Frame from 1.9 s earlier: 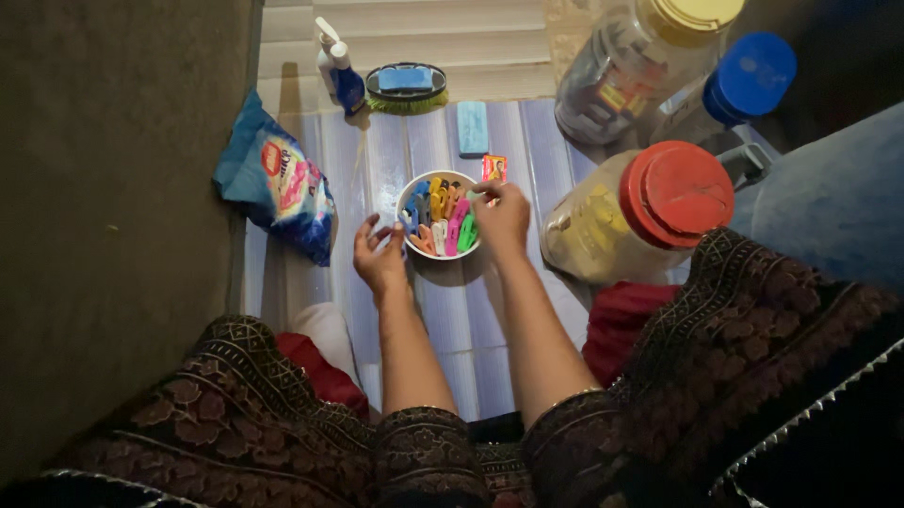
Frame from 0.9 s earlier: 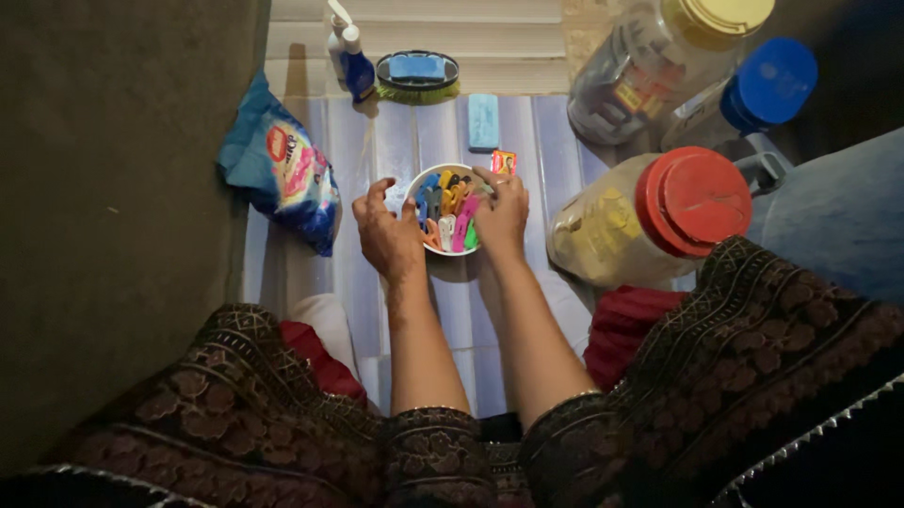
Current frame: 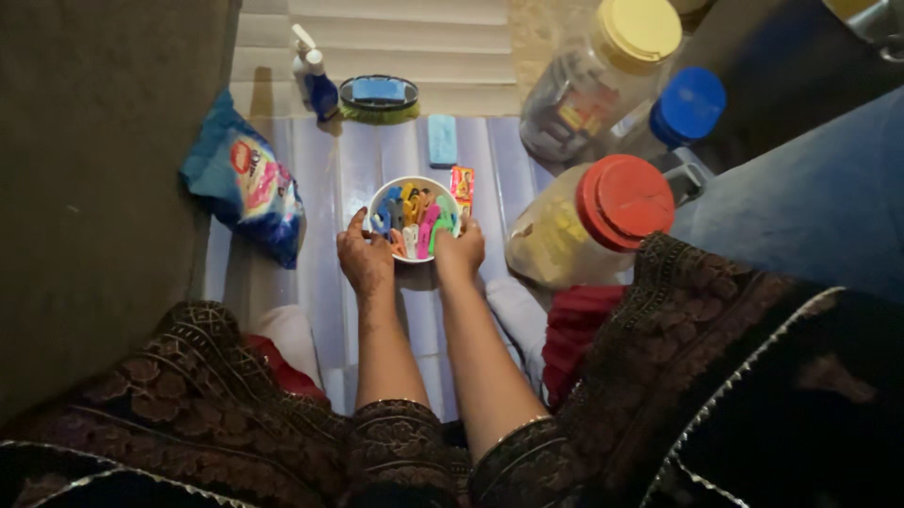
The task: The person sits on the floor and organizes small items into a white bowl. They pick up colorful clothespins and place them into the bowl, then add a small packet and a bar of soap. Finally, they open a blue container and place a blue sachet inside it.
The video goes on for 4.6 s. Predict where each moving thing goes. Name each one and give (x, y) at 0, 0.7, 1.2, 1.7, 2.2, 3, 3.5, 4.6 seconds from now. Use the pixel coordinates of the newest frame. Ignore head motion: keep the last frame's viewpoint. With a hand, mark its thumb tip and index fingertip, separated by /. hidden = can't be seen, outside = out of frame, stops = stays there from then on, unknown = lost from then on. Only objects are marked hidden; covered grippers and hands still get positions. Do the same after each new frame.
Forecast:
white bowl of clothespins: (414, 220) (402, 220) (404, 217) (404, 217) (398, 220) (350, 233) stops
large jar with red lid: (589, 223) (589, 223) (589, 223) (589, 223) (589, 223) (589, 223) (589, 223) (564, 179)
left hand: (374, 235)/(364, 212) (366, 245)/(352, 227) (361, 237)/(348, 234) (326, 243)/(341, 248) (299, 257)/(318, 248) (244, 204)/(226, 219) (429, 130)/(419, 124) (576, 233)/(511, 156)
right hand: (440, 230)/(460, 213) (456, 234)/(455, 226) (452, 233)/(455, 222) (458, 206)/(467, 195) (437, 200)/(440, 196) (408, 183)/(410, 183) (505, 109)/(519, 91) (538, 182)/(585, 109)

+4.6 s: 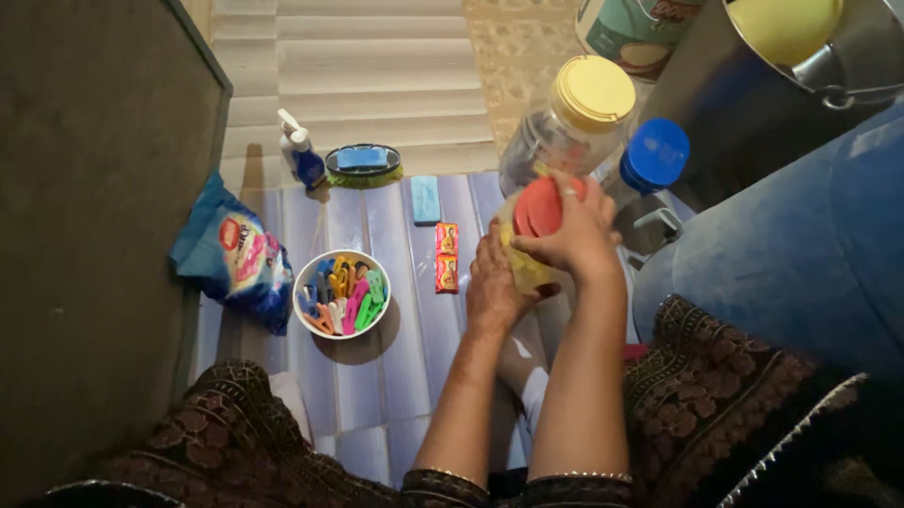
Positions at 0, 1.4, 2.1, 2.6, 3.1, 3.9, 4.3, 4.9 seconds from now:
large jar with red lid: (542, 237) (494, 184) (492, 166) (477, 152) stops
light blue soap bar: (425, 199) (425, 199) (425, 199) (425, 199) (425, 199) (419, 199) (356, 241) (323, 292)
red sachet strip: (446, 257) (446, 257) (446, 257) (420, 243) (421, 249) (422, 261) stops
left hand: (558, 292)/(488, 219) (484, 212)/(444, 191) (484, 202)/(447, 190) (400, 260)/(404, 256) (368, 247)/(384, 251) (265, 271)/(266, 263) (298, 313)/(277, 317) (307, 318)/(306, 304)
right hand: (514, 246)/(556, 171) (525, 178)/(543, 133) (531, 157)/(552, 146) (428, 241)/(439, 229) (388, 211)/(420, 180) (396, 220)/(398, 210) (344, 286)/(341, 274) (334, 337)/(318, 322)

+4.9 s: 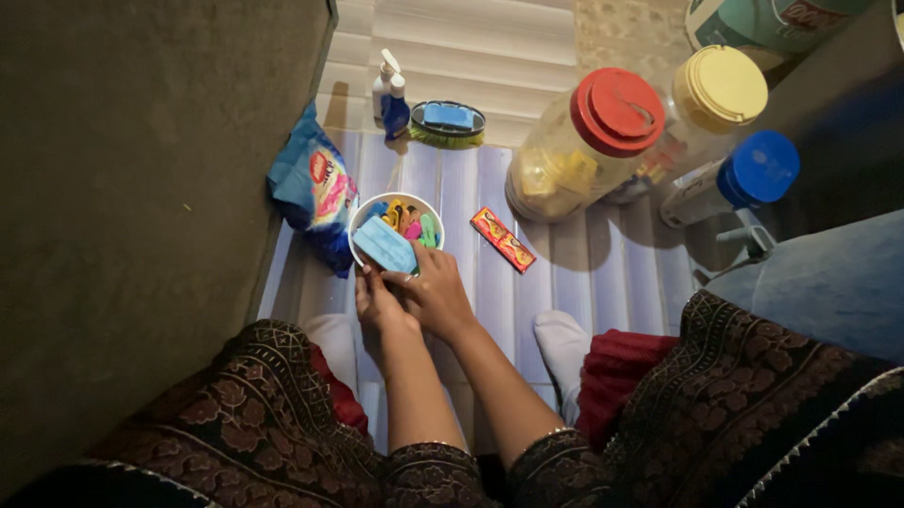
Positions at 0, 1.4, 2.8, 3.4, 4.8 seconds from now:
white bowl of clothespins: (397, 237) (396, 181) stops
light blue soap bar: (384, 246) (391, 188) stops
red sachet strip: (503, 238) (499, 243) (458, 206) (376, 140) (420, 148)
blue oval lid: (764, 167) (764, 167) (764, 167) (764, 167) (767, 142)
left hand: (364, 268)/(363, 254) (413, 271)/(419, 266) (453, 204)/(450, 198) (419, 234)/(432, 227) (542, 222)/(538, 222)
right hand: (397, 291)/(385, 273) (499, 269)/(512, 251) (474, 211)/(478, 193) (422, 171)/(420, 156) (718, 150)/(799, 156)

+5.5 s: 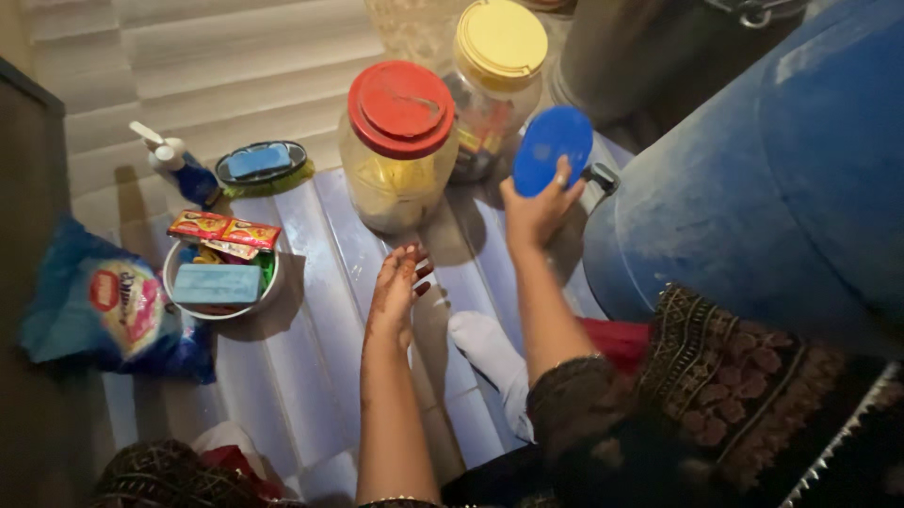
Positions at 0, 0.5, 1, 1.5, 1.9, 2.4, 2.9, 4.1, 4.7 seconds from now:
oval plastic container: (545, 190) (413, 282) (357, 270) (325, 282) (352, 304) (352, 298) (349, 301) (373, 321) (374, 325)
blue oval lid: (552, 150) (415, 253) (341, 241) (312, 252) (367, 291) (339, 278) (338, 273) (335, 283) (339, 300)
left hand: (410, 251)/(415, 247) (343, 250)/(340, 243) (258, 262)/(252, 254) (308, 269)/(285, 249) (361, 316)/(317, 284) (391, 303)/(318, 274) (387, 304)/(291, 269) (322, 295)/(332, 281) (382, 314)/(329, 271)
right hand: (512, 177)/(566, 153) (375, 278)/(436, 258) (330, 286)/(395, 229) (333, 300)/(353, 285) (370, 298)/(378, 242) (323, 305)/(351, 226) (353, 327)/(337, 229) (321, 325)/(324, 293) (337, 292)/(351, 267)

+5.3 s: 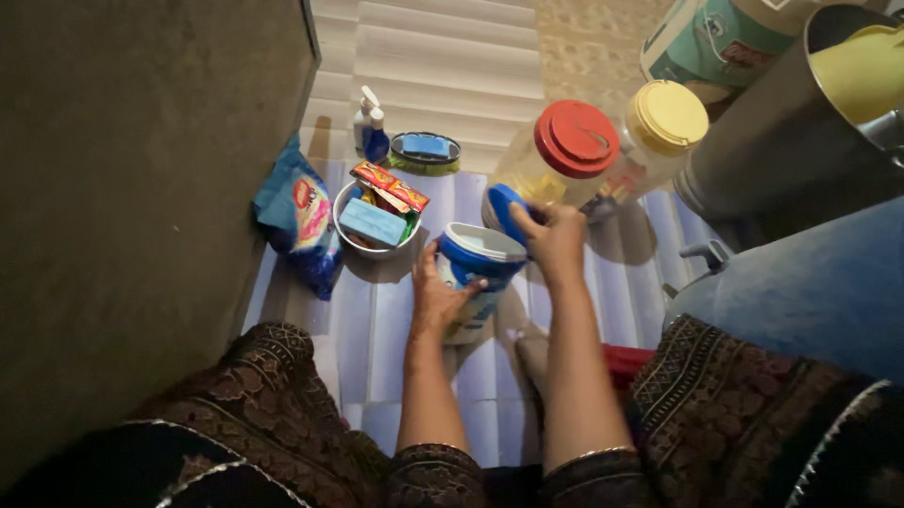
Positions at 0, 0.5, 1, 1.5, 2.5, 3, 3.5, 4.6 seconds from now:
oval plastic container: (473, 282) (470, 257) (467, 238) (478, 247) stops
blue oval lid: (511, 213) (538, 235) (522, 266) (522, 279) stops
blue detergent bag: (299, 217) (299, 217) (299, 217) (299, 217) (307, 232) (346, 274) (362, 164) (506, 174)
left hand: (486, 285)/(435, 240) (476, 282)/(430, 227) (433, 271)/(429, 236) (343, 277)/(306, 287) (317, 248)/(280, 267) (352, 274)/(337, 310) (380, 175)/(338, 194) (500, 190)/(468, 181)
right hand: (521, 205)/(530, 200) (575, 225)/(563, 231) (550, 265)/(539, 269) (561, 252)/(559, 265) (535, 239)/(534, 250) (525, 232)/(538, 228) (559, 192)/(555, 182) (526, 194)/(523, 182)

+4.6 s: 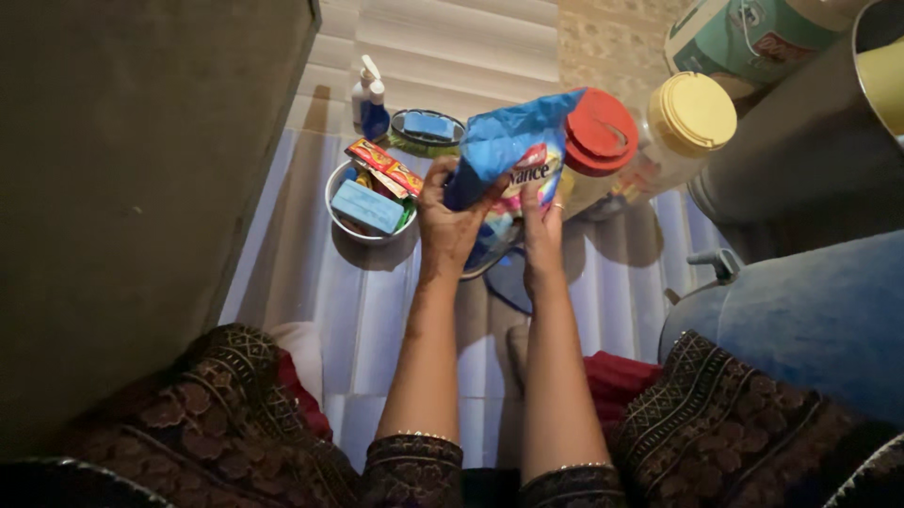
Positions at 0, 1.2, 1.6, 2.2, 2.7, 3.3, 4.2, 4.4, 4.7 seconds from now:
blue detergent bag: (513, 164) (482, 150) (489, 160) (491, 159) (510, 160) (502, 155) (465, 172) (476, 163) (474, 126)
left hand: (505, 180)/(471, 168) (442, 163)/(431, 167) (439, 163)/(439, 176) (438, 166)/(437, 165) (478, 175)/(450, 163) (521, 196)/(434, 153) (448, 161)/(461, 148) (468, 159)/(474, 150) (506, 181)/(461, 137)
right hand: (533, 187)/(531, 172) (515, 184)/(520, 176) (506, 226)/(510, 179) (515, 214)/(524, 189) (523, 212)/(535, 190) (521, 207)/(531, 203) (483, 135)/(510, 114) (516, 129)/(540, 112) (546, 163)/(569, 123)

